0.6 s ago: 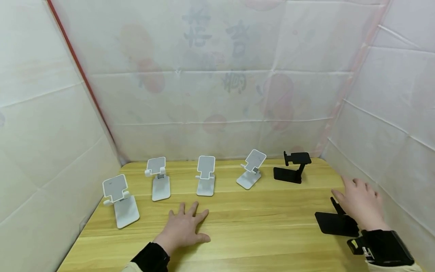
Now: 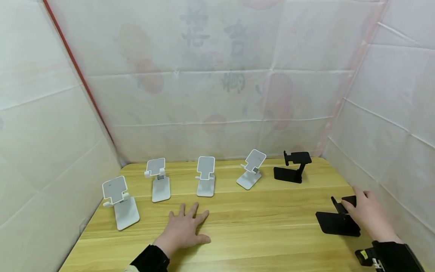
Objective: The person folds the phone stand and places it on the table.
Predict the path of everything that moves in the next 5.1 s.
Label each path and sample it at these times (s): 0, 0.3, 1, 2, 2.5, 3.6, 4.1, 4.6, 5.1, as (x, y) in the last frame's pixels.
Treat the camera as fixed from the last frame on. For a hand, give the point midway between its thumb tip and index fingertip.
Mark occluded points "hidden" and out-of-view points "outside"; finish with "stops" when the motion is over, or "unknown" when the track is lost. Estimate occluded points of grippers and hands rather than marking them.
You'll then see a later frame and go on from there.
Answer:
black folding phone stand: (342, 216) (340, 214) (319, 204) (322, 201) (318, 201) (269, 186) (248, 185) (237, 185) (231, 188)
right hand: (349, 194) (347, 193) (320, 184) (329, 199) (326, 198) (275, 186) (254, 184) (243, 185) (238, 188)

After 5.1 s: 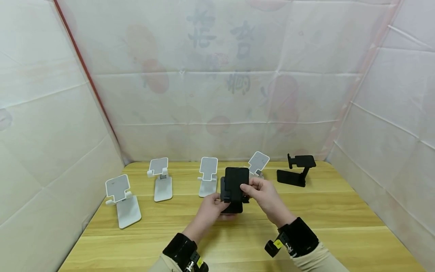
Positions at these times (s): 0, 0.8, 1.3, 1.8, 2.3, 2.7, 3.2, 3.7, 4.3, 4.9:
right hand: (240, 190) (244, 199) (247, 199) (246, 199) (244, 199) (244, 198) (243, 195) (244, 193) stops

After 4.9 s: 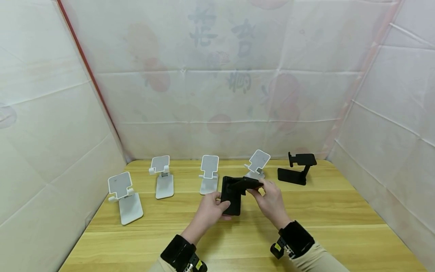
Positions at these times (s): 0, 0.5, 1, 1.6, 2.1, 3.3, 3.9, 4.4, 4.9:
left hand: (227, 204) (228, 204) (230, 205) (228, 203) (223, 202) (221, 200) (223, 198) (224, 198) (225, 194)
right hand: (247, 190) (248, 189) (251, 188) (248, 188) (248, 186) (243, 192) (241, 196) stops

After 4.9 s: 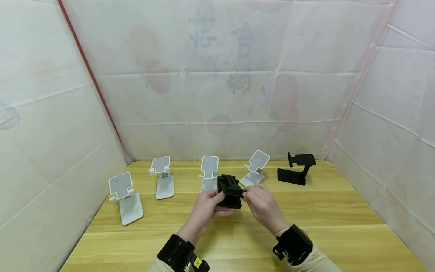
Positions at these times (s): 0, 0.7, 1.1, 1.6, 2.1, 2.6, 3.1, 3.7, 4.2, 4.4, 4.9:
black folding phone stand: (230, 191) (230, 191) (229, 190) (231, 190) (234, 193) (238, 198) (249, 201) (284, 220) (299, 234) (303, 238) (309, 244)
left hand: (224, 194) (222, 190) (222, 192) (224, 194) (228, 197) (231, 203) (221, 209) (197, 221) stops
right hand: (240, 198) (239, 199) (237, 202) (241, 197) (240, 198) (245, 204) (255, 204) (292, 223) (309, 235) (313, 240) (318, 250)

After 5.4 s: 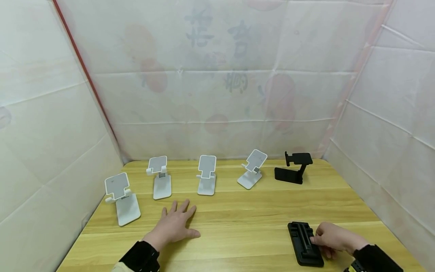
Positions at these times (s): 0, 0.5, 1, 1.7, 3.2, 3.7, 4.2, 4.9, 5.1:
black folding phone stand: (305, 243) (306, 244) (299, 254) stops
right hand: (315, 250) (315, 246) (293, 209) (269, 179) (257, 168) (256, 169) stops

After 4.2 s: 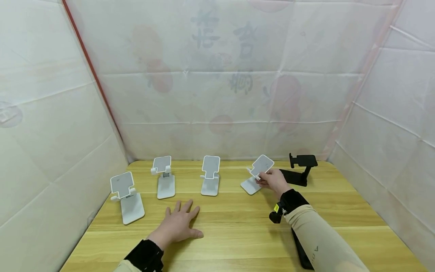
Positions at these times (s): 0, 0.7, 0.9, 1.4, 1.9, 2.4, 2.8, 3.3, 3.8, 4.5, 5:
white folding phone stand: (257, 175) (258, 177) (257, 176) (251, 174) (242, 176) (234, 182) (232, 185) (232, 188) (233, 189) stops
right hand: (258, 174) (259, 174) (259, 173) (255, 173) (247, 176) (237, 180) (237, 186) stops

